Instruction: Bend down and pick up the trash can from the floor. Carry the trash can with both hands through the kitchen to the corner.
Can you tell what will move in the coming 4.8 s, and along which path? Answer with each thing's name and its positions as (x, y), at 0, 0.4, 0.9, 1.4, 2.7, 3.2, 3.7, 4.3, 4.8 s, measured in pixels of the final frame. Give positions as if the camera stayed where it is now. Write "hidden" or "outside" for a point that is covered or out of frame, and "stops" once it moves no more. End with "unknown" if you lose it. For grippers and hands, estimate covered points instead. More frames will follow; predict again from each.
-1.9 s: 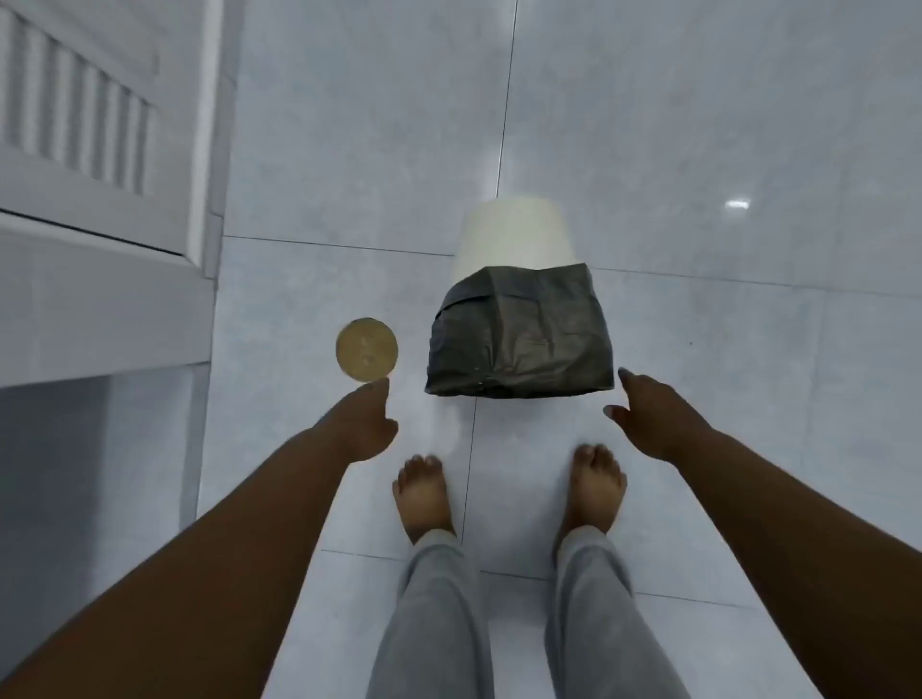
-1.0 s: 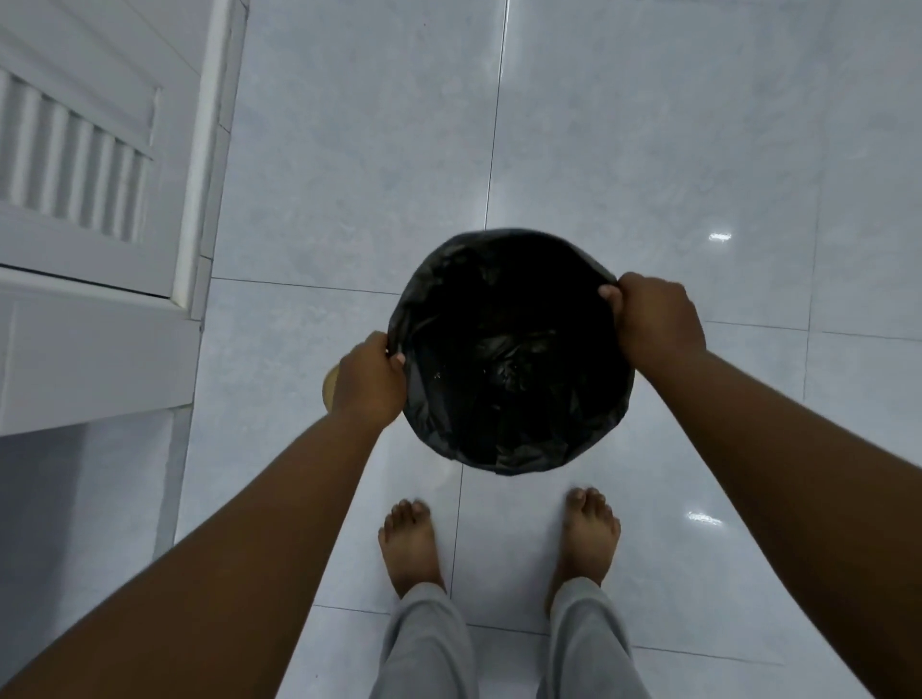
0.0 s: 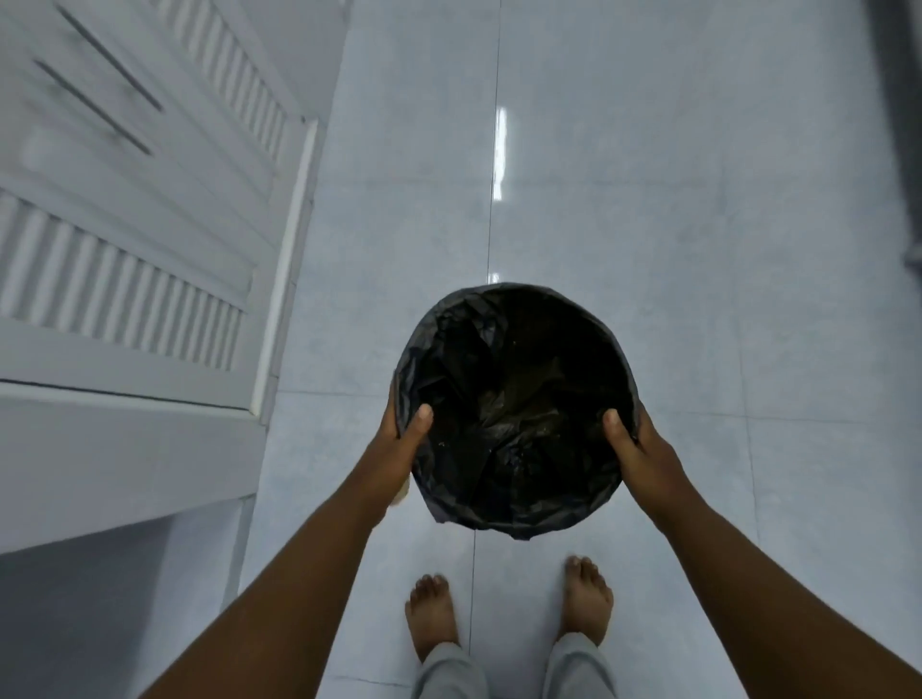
white trash can with black liner: (516, 409) (716, 125) hidden hidden outside outside outside outside outside

